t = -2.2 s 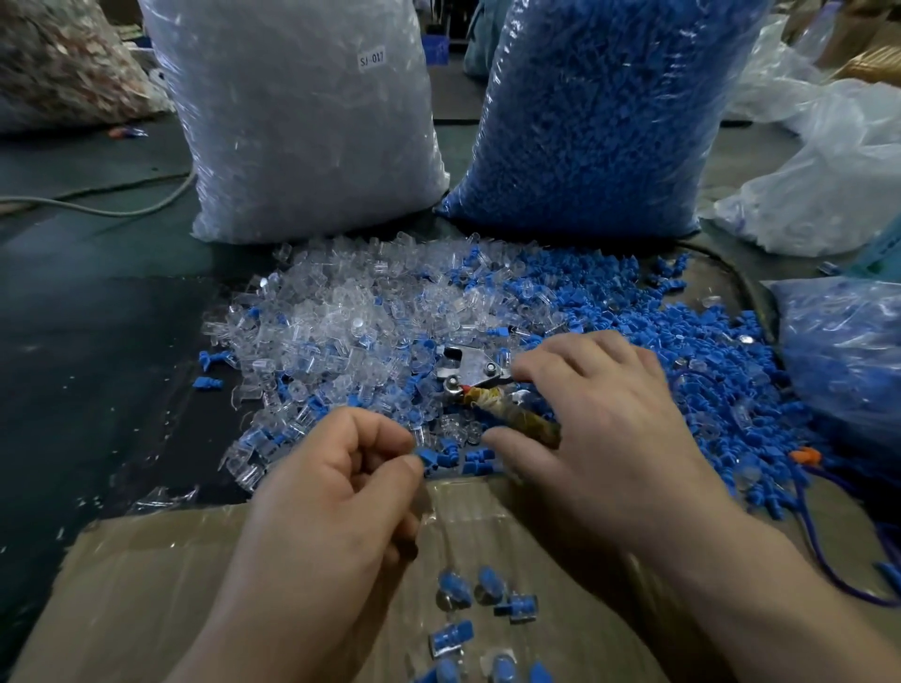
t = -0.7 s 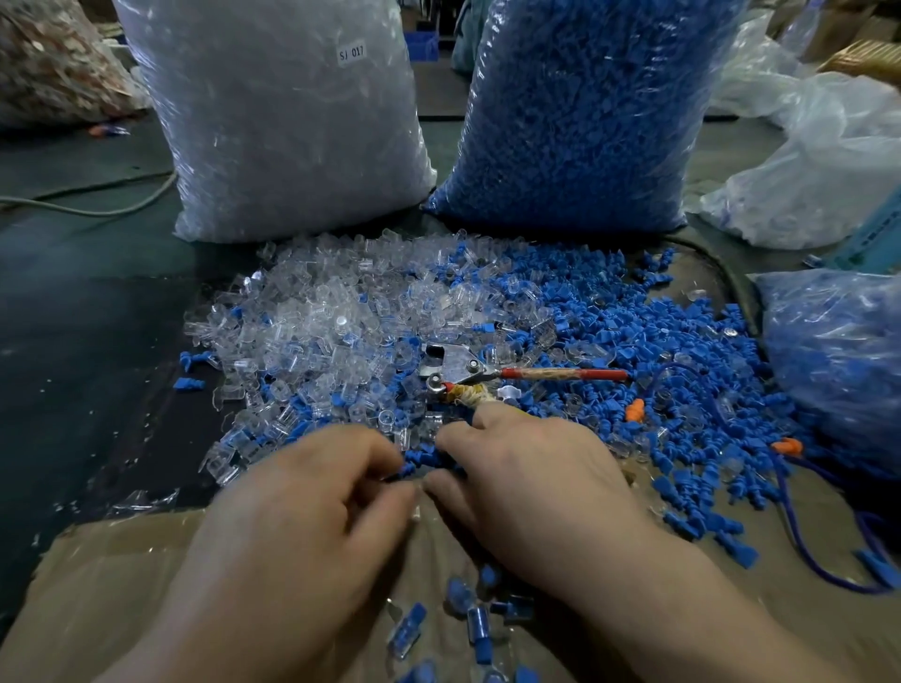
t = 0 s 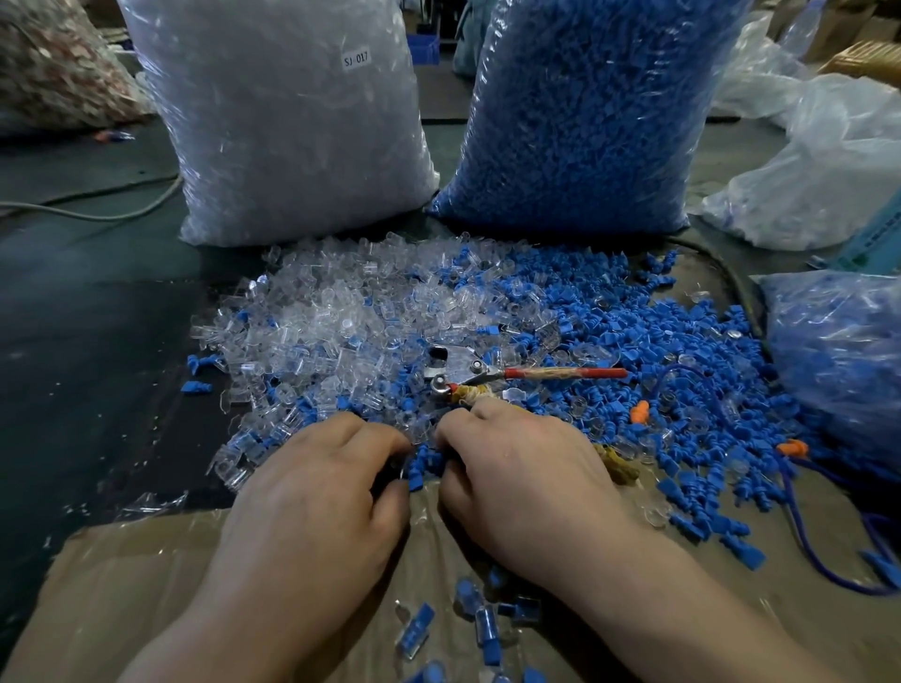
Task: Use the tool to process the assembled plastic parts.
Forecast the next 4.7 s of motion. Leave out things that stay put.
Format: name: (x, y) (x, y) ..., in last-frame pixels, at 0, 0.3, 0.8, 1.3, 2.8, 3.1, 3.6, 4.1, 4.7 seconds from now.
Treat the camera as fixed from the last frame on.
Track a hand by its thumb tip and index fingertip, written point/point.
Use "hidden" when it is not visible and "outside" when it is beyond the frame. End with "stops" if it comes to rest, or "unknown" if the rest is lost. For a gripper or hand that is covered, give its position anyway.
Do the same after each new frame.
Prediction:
pliers with red and yellow taped handles: (486, 383) (486, 383) (486, 383) (486, 383) (486, 361) (436, 421) (437, 423) (462, 440) (503, 391)
small blue plastic plug: hidden hidden (435, 434) (414, 444) (377, 424) (340, 399) (351, 403) (356, 412) (441, 472)
small clear plastic cap: hidden hidden (388, 441) (408, 443) (370, 431) (338, 411) (348, 415) (352, 423) (396, 453)
left hand: (413, 477)/(417, 445) (410, 484)/(409, 468) (391, 440)/(389, 419) (412, 459)/(426, 423) (379, 439)/(368, 424) (338, 409)/(335, 400) (343, 420)/(344, 410) (345, 424)/(346, 413) (433, 471)/(436, 463)
right hand: (435, 452)/(436, 439) (450, 440)/(440, 438) (434, 445)/(438, 436) (419, 465)/(407, 453) (506, 408)/(514, 344) (473, 471)/(453, 388) (479, 480)/(438, 395) (485, 493)/(472, 431) (442, 469)/(459, 451)

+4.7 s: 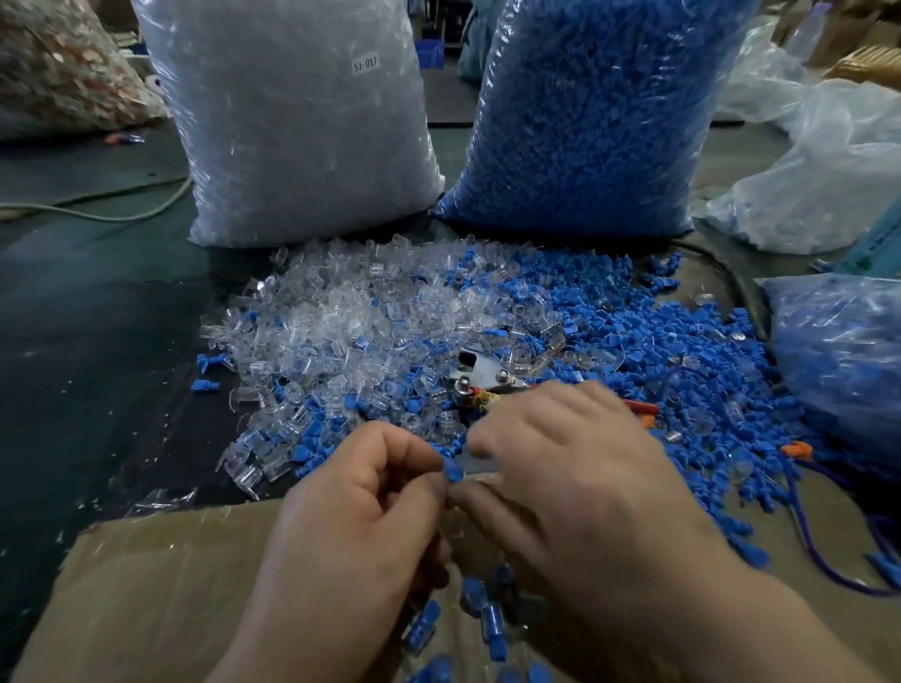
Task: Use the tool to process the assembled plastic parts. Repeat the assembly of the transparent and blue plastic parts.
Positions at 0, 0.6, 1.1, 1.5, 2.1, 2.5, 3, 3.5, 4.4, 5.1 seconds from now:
pliers with red and yellow taped handles: (504, 386) (504, 386) (504, 386) (504, 386) (504, 386) (504, 386) (504, 386) (504, 386) (516, 377) (478, 452)
small blue plastic plug: (452, 470) (470, 486) hidden hidden hidden hidden hidden hidden hidden hidden
small clear plastic cap: (409, 452) (461, 488) hidden hidden hidden hidden hidden hidden hidden hidden
small blue plastic plug: hidden hidden hidden hidden hidden hidden (450, 448) (432, 443) (403, 436) (398, 435)
small clear plastic cap: hidden hidden hidden hidden (342, 456) (344, 423) (422, 443) (413, 444) (397, 446) (394, 445)
left hand: (444, 470)/(447, 462) (491, 514)/(477, 489) (455, 584)/(460, 539) (366, 440)/(334, 397) (352, 456)/(349, 431) (349, 431)/(358, 399) (421, 460)/(417, 445) (443, 493)/(447, 466) (400, 450)/(400, 433) (386, 449)/(392, 429)
right hand: (454, 467)/(470, 450) (483, 491)/(494, 538) (454, 527)/(474, 514) (410, 476)/(440, 448) (447, 465)/(465, 471) (466, 473)/(465, 480) (462, 442)/(452, 437) (445, 457)/(424, 447) (525, 420)/(525, 349) (510, 506)/(476, 406)

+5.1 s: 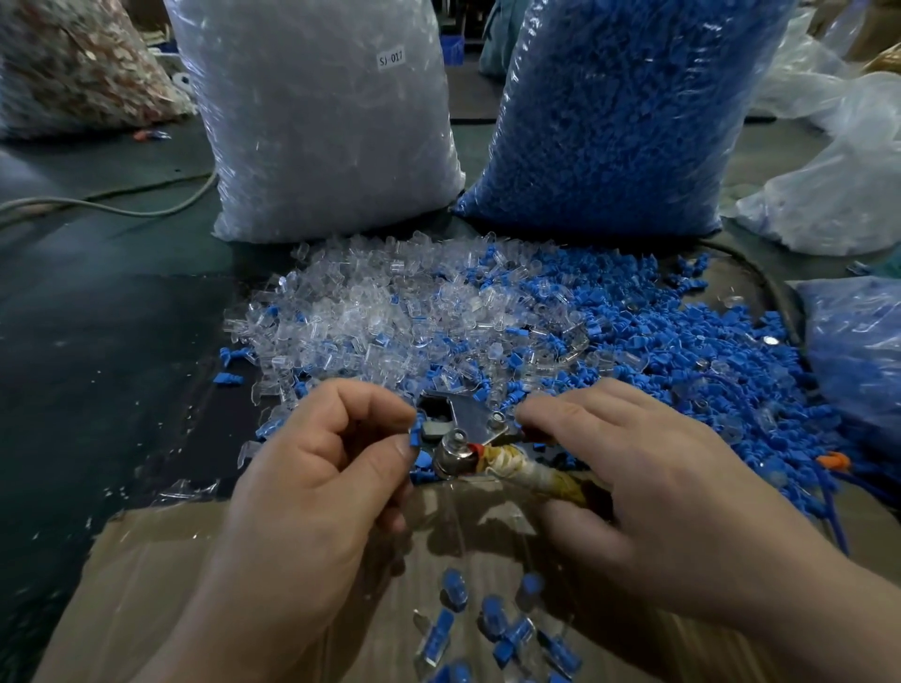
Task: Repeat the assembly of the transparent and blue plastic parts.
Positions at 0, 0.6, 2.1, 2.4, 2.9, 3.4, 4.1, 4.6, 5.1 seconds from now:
pliers with red and yellow taped handles: (500, 452) (506, 459) (534, 397) stops
small blue plastic plug: (417, 432) (422, 446) (464, 467) (480, 510) (451, 573) stops
small clear plastic cap: (412, 442) hidden (458, 481) (464, 506) (447, 582) stops
small clear plastic cap: hidden hidden hidden hidden hidden hidden (438, 416) (414, 421) (409, 417)
left hand: (405, 446)/(413, 426) (428, 451)/(420, 431) (469, 428)/(447, 502) (482, 523)/(480, 494) (417, 471)/(401, 468) (427, 466)/(417, 406) (432, 443)/(445, 389) (428, 435)/(417, 416) (414, 427)/(407, 410)
right hand: (531, 507)/(497, 405) (522, 514)/(501, 423) (468, 470)/(485, 498) (493, 487)/(520, 522) (466, 505)/(500, 504) (444, 445)/(446, 425) (452, 420)/(439, 426) (451, 411)/(454, 407) (451, 416)/(454, 415)

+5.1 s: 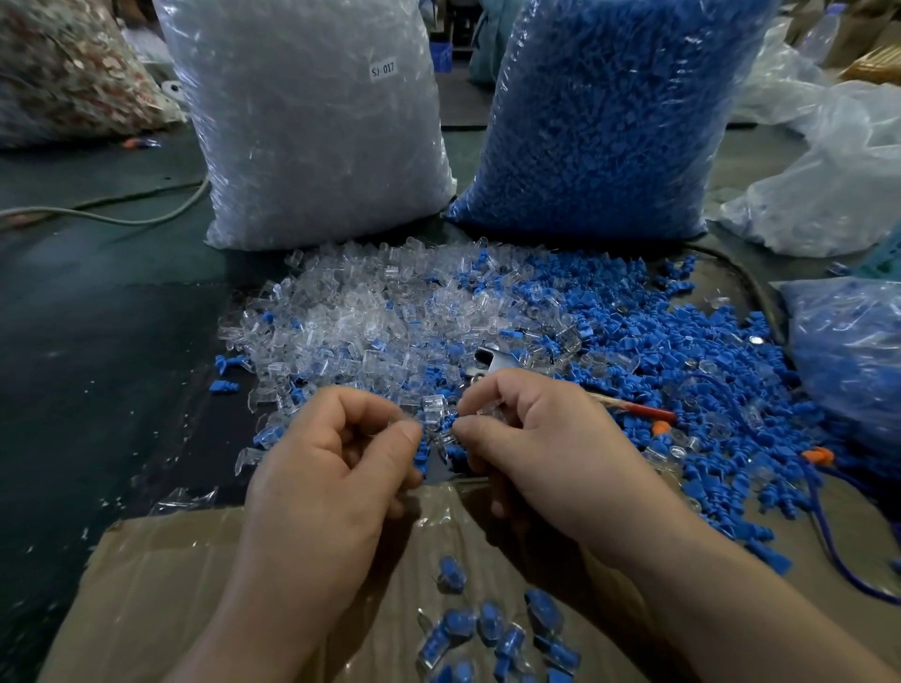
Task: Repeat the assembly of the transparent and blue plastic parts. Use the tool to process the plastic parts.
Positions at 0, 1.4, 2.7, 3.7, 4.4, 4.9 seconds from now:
pliers with red and yellow taped handles: (504, 366) (504, 366) (504, 366) (499, 442) (502, 448) (522, 427)
small blue plastic plug: (453, 418) hidden hidden (405, 422) (414, 434) (464, 532)
small clear plastic cap: (411, 421) (434, 444) (451, 452) (401, 433) (412, 443) (460, 543)
left hand: (416, 431)/(409, 414) (436, 453)/(432, 442) (498, 493)/(463, 457) (392, 440)/(401, 424) (411, 456)/(410, 430) (460, 521)/(470, 504)
right hand: (452, 419)/(455, 418) (451, 383)/(469, 406) (468, 485)/(443, 445) (545, 505)/(499, 406) (531, 506)/(505, 431) (532, 471)/(536, 393)

